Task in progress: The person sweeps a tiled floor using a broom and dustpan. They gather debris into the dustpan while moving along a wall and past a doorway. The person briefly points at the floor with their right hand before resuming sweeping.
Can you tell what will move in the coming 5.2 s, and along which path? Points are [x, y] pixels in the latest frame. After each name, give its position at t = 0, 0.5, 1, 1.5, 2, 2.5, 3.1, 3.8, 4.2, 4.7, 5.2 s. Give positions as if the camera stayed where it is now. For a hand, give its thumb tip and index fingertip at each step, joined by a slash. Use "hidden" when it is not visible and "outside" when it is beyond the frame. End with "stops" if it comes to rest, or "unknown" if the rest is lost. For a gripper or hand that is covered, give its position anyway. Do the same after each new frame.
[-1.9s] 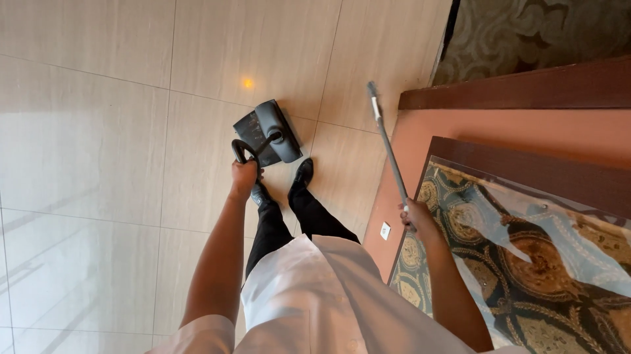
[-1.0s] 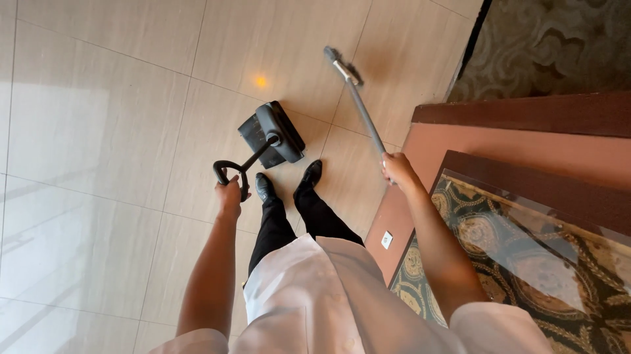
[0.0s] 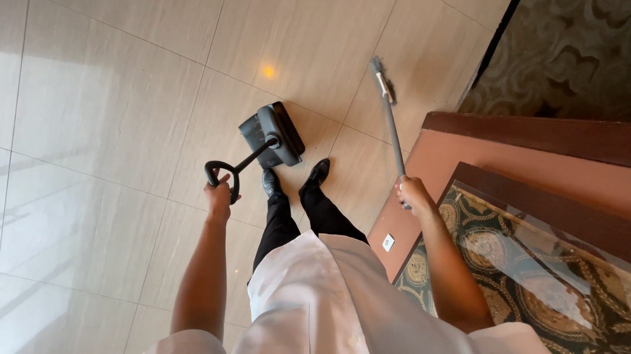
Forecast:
gray long-handled broom: [391, 123] [306, 170] [362, 96] [273, 155] [322, 131] [276, 158] [365, 121] [408, 15] outside outside outside
black long-handled dustpan: [269, 141] [252, 147] [240, 146] [231, 150] [224, 152] [222, 156] [236, 148] [253, 53] outside outside outside
left hand: [225, 188]/[217, 172] [224, 179]/[219, 168] [207, 196]/[200, 182] [199, 195]/[193, 182] [198, 184]/[193, 175] [210, 181]/[199, 170] [217, 155]/[215, 152] [228, 66]/[222, 66] outside/[225, 1] outside outside
right hand: [403, 175]/[396, 187] [348, 196]/[347, 205] [370, 149]/[370, 157] [321, 182]/[317, 191] [331, 179]/[335, 187] [326, 196]/[321, 205] [381, 154]/[371, 162] [433, 62]/[422, 78] outside outside outside

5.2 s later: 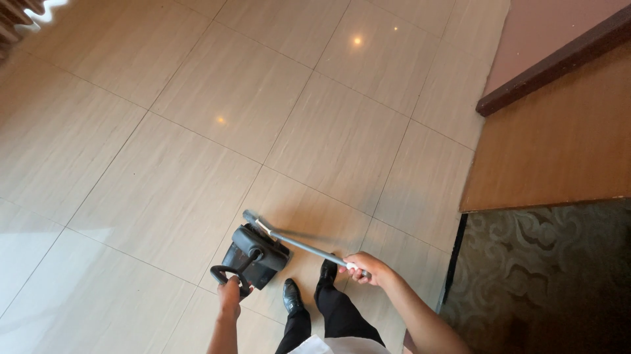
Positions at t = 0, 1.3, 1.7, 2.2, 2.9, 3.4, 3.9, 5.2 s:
gray long-handled broom: [298, 245] [361, 228] [418, 210] [466, 187] [510, 154] [532, 100] [555, 42] [533, 46]
black long-handled dustpan: [254, 258] [261, 263] [289, 253] [340, 206] [409, 129] [470, 68] [502, 38] [491, 40]
left hand: [236, 281]/[229, 273] [252, 260]/[256, 259] [273, 228]/[273, 227] [331, 177]/[323, 178] [411, 102]/[401, 106] [455, 61]/[453, 65] [497, 37]/[481, 42] [489, 43]/[484, 50]
right hand: [345, 258]/[341, 271] [380, 260]/[376, 268] [429, 243]/[427, 249] [476, 224]/[473, 231] [519, 185]/[512, 191] [539, 132]/[536, 136] [558, 69]/[559, 73] [569, 69]/[558, 75]

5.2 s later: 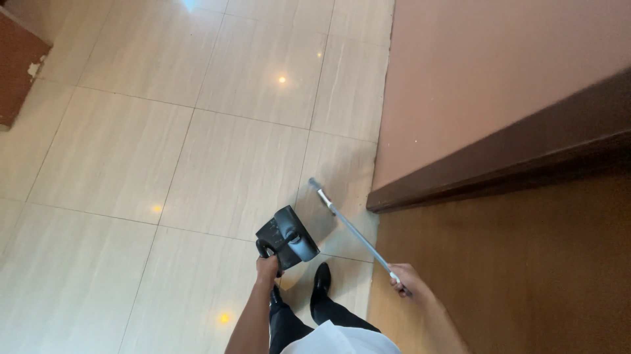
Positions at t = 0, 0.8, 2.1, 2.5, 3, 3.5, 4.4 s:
gray long-handled broom: [348, 225] [350, 236] [342, 244] [344, 250] [389, 272] [351, 257] [356, 228]
black long-handled dustpan: [286, 240] [281, 245] [283, 249] [287, 249] [320, 230] [314, 218] [317, 208]
left hand: [279, 254]/[278, 257] [272, 268]/[274, 266] [280, 277]/[282, 274] [293, 253]/[295, 252] [304, 239]/[305, 235] [296, 226]/[294, 226] [297, 221]/[290, 217]
right hand: [389, 264]/[384, 265] [392, 268]/[387, 273] [365, 269]/[363, 275] [386, 285]/[380, 288] [401, 316]/[396, 320] [365, 293]/[361, 297] [379, 262]/[376, 268]

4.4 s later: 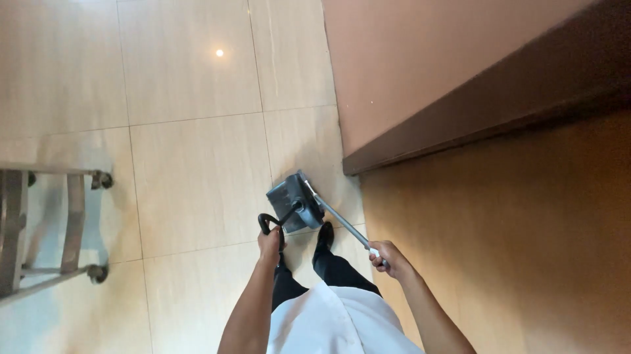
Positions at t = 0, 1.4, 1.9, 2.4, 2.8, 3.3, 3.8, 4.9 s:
gray long-handled broom: [337, 215] [349, 168] [341, 198] [349, 186] [325, 185] [307, 162] [302, 80] [302, 56]
black long-handled dustpan: [294, 206] [295, 201] [292, 207] [279, 212] [229, 222] [190, 177] [228, 102] [251, 78]
left hand: [278, 227]/[270, 222] [289, 216]/[284, 221] [286, 225]/[285, 223] [249, 214]/[244, 208] [192, 208]/[188, 205] [172, 174]/[169, 174] [202, 116]/[192, 118] [238, 90]/[239, 94]
right hand: [369, 242]/[368, 247] [368, 207]/[366, 212] [382, 221]/[379, 226] [376, 218]/[376, 221] [349, 216]/[349, 222] [331, 189]/[330, 197] [319, 116]/[320, 123] [336, 83]/[337, 93]

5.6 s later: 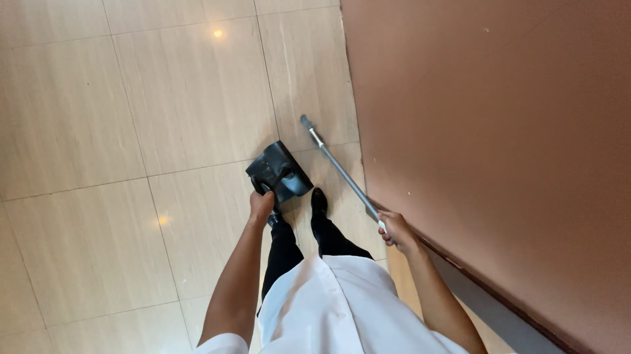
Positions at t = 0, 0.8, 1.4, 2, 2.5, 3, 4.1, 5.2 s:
gray long-handled broom: [337, 165] [332, 163] [320, 176] [337, 106] [318, 171] [332, 159] [245, 150] [252, 35]
black long-handled dustpan: [278, 174] [278, 174] [277, 177] [277, 176] [272, 178] [258, 191] [151, 189] [177, 99]
left hand: [271, 194]/[270, 189] [273, 197]/[271, 191] [273, 198]/[269, 191] [276, 199]/[272, 192] [270, 203]/[265, 195] [219, 207]/[217, 205] [126, 202]/[130, 200] [149, 92]/[155, 96]
right hand: [379, 214]/[379, 213] [379, 204]/[375, 208] [361, 194]/[360, 200] [350, 150]/[351, 151] [365, 182]/[370, 188] [356, 187]/[356, 189] [279, 148]/[283, 149] [300, 61]/[303, 64]

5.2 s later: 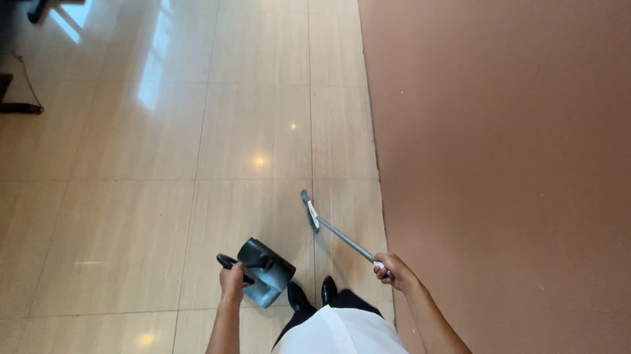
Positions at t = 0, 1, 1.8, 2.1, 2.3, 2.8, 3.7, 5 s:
gray long-handled broom: [335, 231] [375, 136] [356, 192] [348, 206] [335, 218] [325, 223] [310, 213] [308, 214]
black long-handled dustpan: [262, 271] [294, 207] [292, 217] [286, 219] [283, 220] [280, 227] stops
left hand: [243, 264]/[244, 266] [287, 225]/[288, 227] [283, 225]/[284, 226] [287, 227]/[287, 223] [290, 228]/[287, 225] [292, 226]/[276, 203] [308, 224]/[308, 223] [308, 223]/[306, 220]
right hand: [373, 258]/[374, 260] [387, 163]/[385, 167] [379, 230]/[379, 227] [368, 240]/[365, 244] [357, 242]/[354, 246] [349, 235]/[343, 244] [315, 175]/[319, 153] [301, 123]/[310, 91]

